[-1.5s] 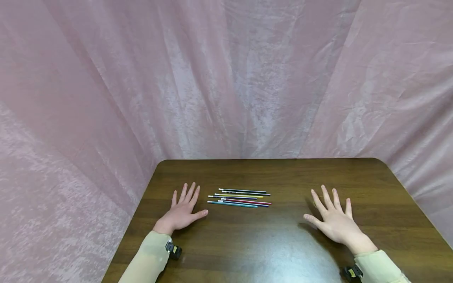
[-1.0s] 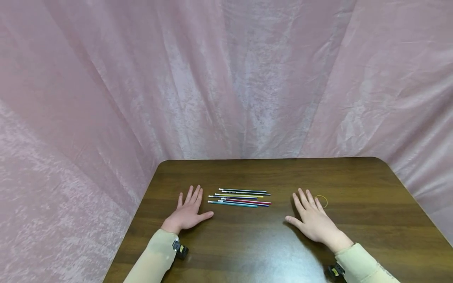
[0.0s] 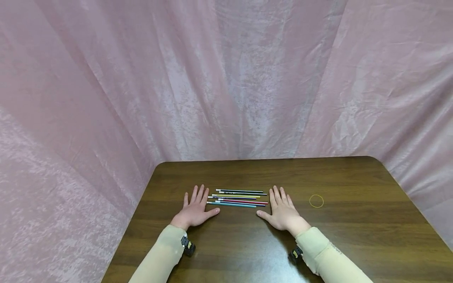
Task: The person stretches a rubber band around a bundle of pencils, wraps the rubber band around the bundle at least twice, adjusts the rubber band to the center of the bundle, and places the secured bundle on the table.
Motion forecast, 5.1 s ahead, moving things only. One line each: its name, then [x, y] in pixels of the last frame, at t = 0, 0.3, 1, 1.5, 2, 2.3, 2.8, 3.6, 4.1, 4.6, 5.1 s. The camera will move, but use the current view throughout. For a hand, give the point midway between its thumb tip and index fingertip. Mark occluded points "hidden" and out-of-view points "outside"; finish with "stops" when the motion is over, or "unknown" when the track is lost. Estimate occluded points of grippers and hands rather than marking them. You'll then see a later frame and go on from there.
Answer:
right hand: [262, 199] [254, 200] [254, 198] [253, 197] [246, 199] [246, 199] [246, 200] [246, 203] [246, 205] [247, 200] [248, 195]

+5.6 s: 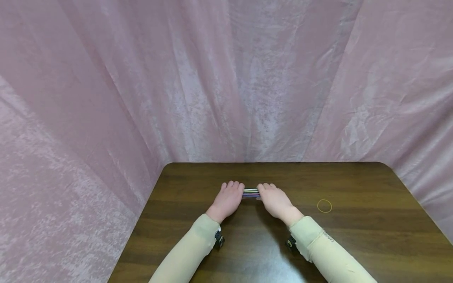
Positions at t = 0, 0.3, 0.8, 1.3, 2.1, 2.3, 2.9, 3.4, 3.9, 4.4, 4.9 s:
bundle of colored pencils: [250, 193] [248, 193] [245, 191] [247, 191] [247, 193] [247, 193] [247, 193] [247, 195] [246, 193] [245, 194] [240, 194]
right hand: [257, 195] [259, 194] [264, 190] [263, 193] [262, 195] [262, 194] [266, 193] [265, 195] [263, 194] [266, 195] [302, 195]

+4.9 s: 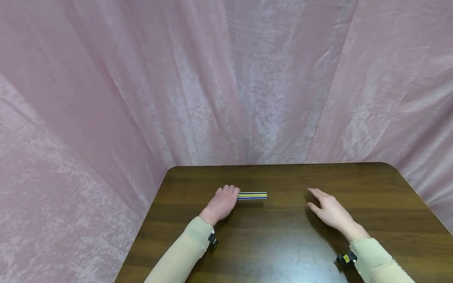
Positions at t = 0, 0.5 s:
right hand: [305, 196] [329, 206]

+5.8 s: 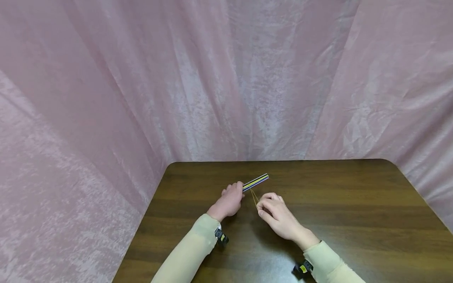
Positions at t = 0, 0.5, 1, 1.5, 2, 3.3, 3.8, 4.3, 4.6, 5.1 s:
bundle of colored pencils: [248, 186] [244, 181] [251, 190] [254, 195] [245, 186] [241, 185] [243, 192] [242, 193] [243, 194] [246, 195]
left hand: [241, 192] [239, 187] [241, 189] [243, 194] [236, 190] [232, 187] [231, 189] stops
right hand: [256, 212] [259, 189] [268, 182] [256, 196] [253, 204] [262, 182] [255, 187] [253, 188] [257, 192] [257, 198]

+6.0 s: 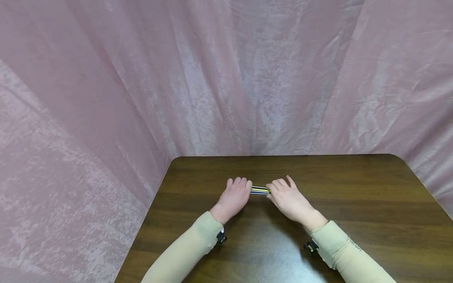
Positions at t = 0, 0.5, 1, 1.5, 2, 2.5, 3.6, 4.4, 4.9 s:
bundle of colored pencils: [258, 190] [261, 190] [262, 194] [264, 190] [265, 191] [266, 191] [265, 196] [267, 199] [266, 200]
left hand: [245, 187] [249, 191] [252, 195] [253, 193] [253, 194] [255, 194] [256, 196] [258, 200] [258, 201]
right hand: [265, 191] [270, 190] [268, 195] [272, 192] [274, 192] [273, 193] [270, 199] [268, 200] [266, 203]

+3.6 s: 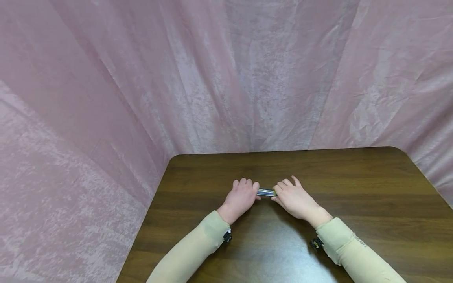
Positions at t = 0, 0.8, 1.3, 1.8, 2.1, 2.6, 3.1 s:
yellow rubber band: [274, 193] [272, 195] [268, 195] [265, 195] [265, 192] [270, 194] [271, 196]

